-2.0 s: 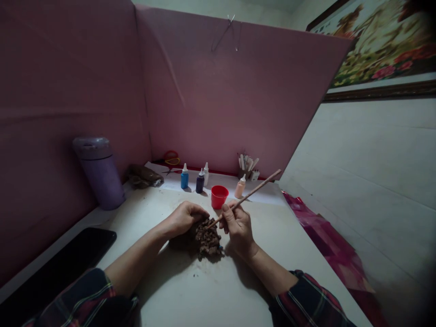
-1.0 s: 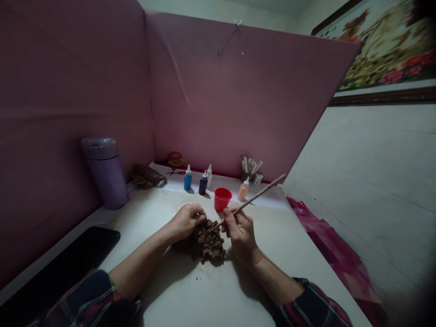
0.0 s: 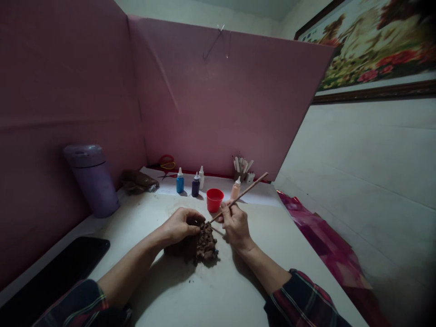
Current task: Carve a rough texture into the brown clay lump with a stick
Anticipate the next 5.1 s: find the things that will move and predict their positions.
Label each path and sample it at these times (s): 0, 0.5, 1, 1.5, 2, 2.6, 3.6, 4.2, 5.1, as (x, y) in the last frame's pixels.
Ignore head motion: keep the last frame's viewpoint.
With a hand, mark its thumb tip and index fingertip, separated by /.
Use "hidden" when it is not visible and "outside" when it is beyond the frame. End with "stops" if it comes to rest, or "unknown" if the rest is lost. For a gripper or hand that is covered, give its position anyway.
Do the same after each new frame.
long wooden stick: (238, 198) (253, 197) (230, 200) (246, 200) (249, 201) (232, 199) (234, 204) (252, 205) (230, 204)
left hand: (200, 232)/(207, 223) (201, 231)/(207, 223) (202, 228)/(209, 223) (205, 230)/(207, 224) (198, 228)/(207, 226) (202, 227)/(208, 223) (201, 220)/(207, 221) stops
right hand: (222, 202)/(220, 211) (230, 201)/(228, 210) (213, 209)/(214, 218) (226, 205)/(224, 215) (227, 205)/(225, 215) (224, 201)/(225, 217) (213, 215)/(213, 225) (221, 214)/(218, 225) (210, 219)/(210, 230)

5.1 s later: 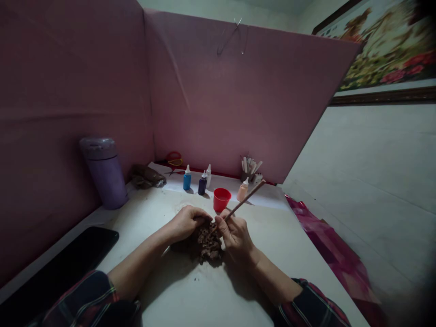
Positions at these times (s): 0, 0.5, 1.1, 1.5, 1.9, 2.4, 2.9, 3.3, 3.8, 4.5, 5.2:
long wooden stick: (239, 205) (245, 202) (239, 220) (283, 206) (240, 185) (243, 197) (254, 200) (232, 194) (246, 199) (254, 187) (226, 217)
right hand: (218, 219)/(217, 229) (221, 211)/(219, 225) (215, 225)/(215, 235) (241, 198)/(238, 201) (223, 192)/(223, 197) (223, 205)/(221, 215) (228, 210)/(225, 220) (211, 212)/(211, 223) (226, 208)/(222, 219) (231, 189)/(230, 194) (207, 225)/(207, 233)

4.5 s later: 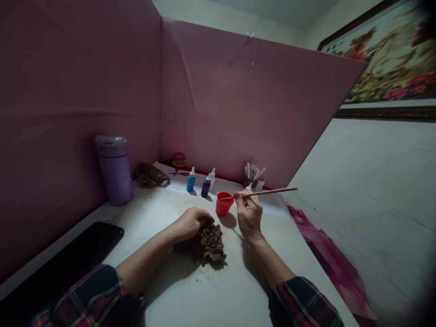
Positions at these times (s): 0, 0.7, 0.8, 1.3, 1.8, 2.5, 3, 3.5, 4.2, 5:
long wooden stick: (259, 193) (231, 221) (231, 224) (255, 208) (248, 216) (238, 210) (240, 210) (250, 204) (258, 228) (266, 206)
right hand: (237, 193)/(235, 198) (212, 228)/(211, 235) (211, 231)/(210, 237) (233, 211)/(229, 221) (225, 224)/(222, 233) (219, 221)/(219, 231) (219, 220)/(219, 231) (232, 209)/(229, 222) (229, 224)/(227, 232) (247, 207)/(241, 219)

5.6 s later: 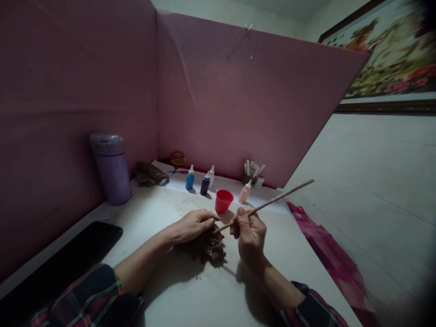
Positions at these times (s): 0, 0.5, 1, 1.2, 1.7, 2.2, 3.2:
long wooden stick: (264, 205) (269, 202) (259, 202) (253, 204) (250, 228) (260, 234) (243, 223)
left hand: (215, 220)/(221, 222) (212, 229)/(217, 229) (211, 233)/(211, 230) (215, 232)/(210, 230) (213, 234)/(209, 230) (214, 232)/(214, 222) (211, 231)/(214, 227)
right hand: (241, 209)/(236, 221) (249, 204)/(244, 213) (237, 209)/(234, 220) (231, 212)/(229, 223) (221, 232)/(220, 242) (230, 232)/(227, 241) (218, 229)/(217, 238)

